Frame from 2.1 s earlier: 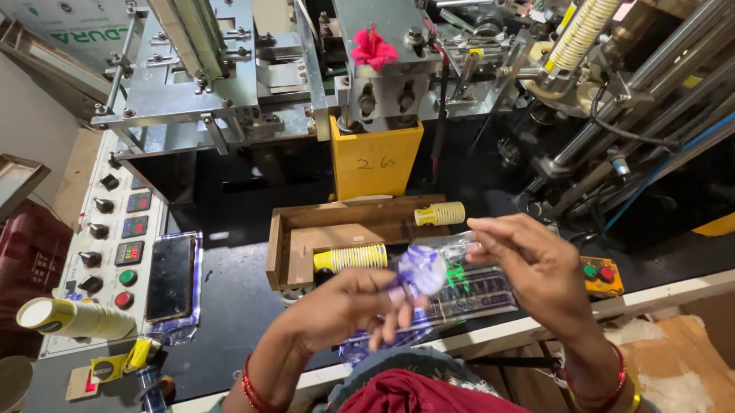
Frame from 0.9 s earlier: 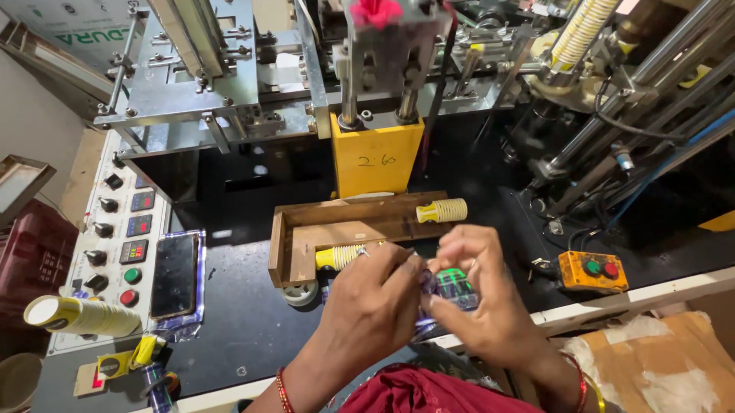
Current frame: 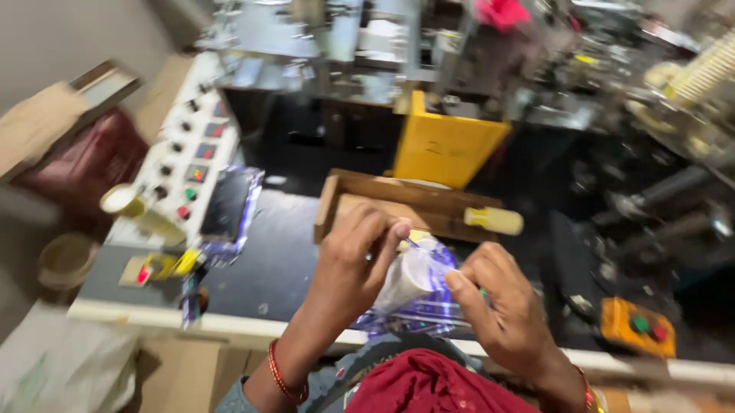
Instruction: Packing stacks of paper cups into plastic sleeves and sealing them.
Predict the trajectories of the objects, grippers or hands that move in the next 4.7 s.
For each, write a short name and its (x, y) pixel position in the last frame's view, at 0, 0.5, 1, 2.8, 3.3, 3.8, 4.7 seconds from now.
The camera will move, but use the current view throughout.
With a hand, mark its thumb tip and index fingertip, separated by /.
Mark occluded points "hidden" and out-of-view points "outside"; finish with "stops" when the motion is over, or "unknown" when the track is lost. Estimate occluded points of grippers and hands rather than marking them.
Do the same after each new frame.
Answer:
plastic sleeve filled with paper cups: (413, 279) (110, 381) hidden hidden hidden hidden hidden
tall stack of yellow paper cups: (703, 73) hidden hidden outside outside outside (475, 197)
left hand: (404, 230)/(395, 231) (128, 382)/(107, 361) outside unknown

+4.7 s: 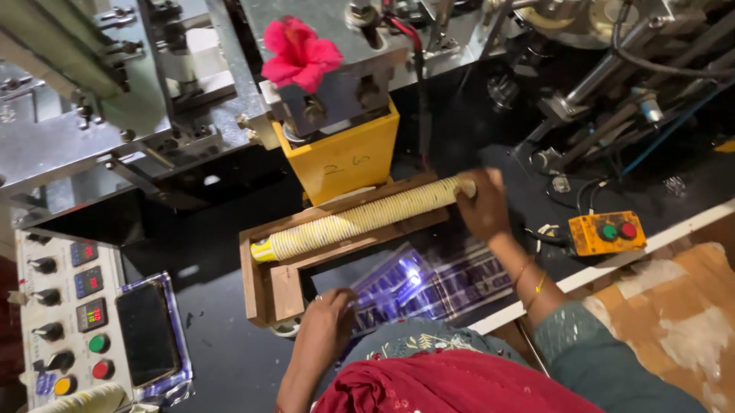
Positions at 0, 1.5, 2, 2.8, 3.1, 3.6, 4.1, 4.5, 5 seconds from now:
tall stack of yellow paper cups: (419, 200) (458, 195) stops
empty clear plastic sleeve with blue print: (396, 287) (410, 270) (439, 278) (455, 295) (504, 295) (515, 300) (582, 273) (573, 340) (588, 275)
left hand: (352, 309)/(355, 299) (397, 292)/(384, 269) (379, 285)/(357, 300) (462, 307)/(426, 243) (404, 323)/(399, 314) (361, 313)/(361, 307) (411, 343)/(393, 281) (567, 350)/(570, 287) (392, 301)/(389, 306)
right hand: (454, 194)/(455, 183) (434, 263)/(437, 257) (504, 246)/(509, 241) (518, 288)/(517, 277) (647, 257)/(639, 247) (703, 270)/(697, 260) outside (631, 336)/(633, 321) outside

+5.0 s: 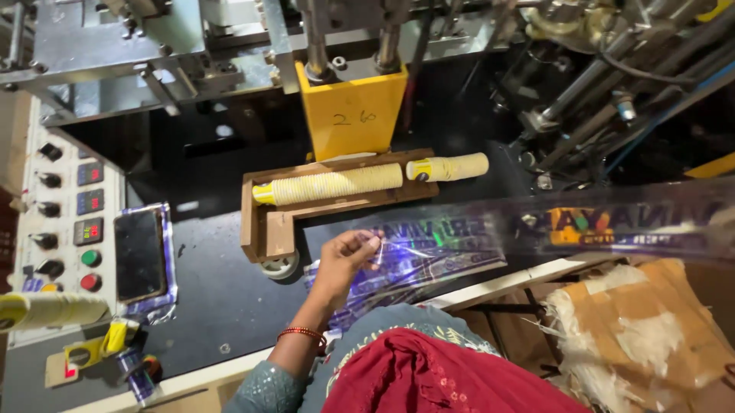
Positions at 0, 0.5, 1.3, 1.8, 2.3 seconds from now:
empty clear plastic sleeve with blue print: (551, 229) (496, 248) (439, 283) (411, 264) (407, 262)
left hand: (375, 242)/(371, 247) (376, 247)/(358, 246) (424, 278)/(420, 284) (417, 260)/(386, 274) (403, 252)/(397, 244)
right hand: (698, 211)/(690, 213) (618, 244)/(617, 246) (439, 259)/(434, 256) (436, 243)/(443, 244) (422, 243)/(422, 247)

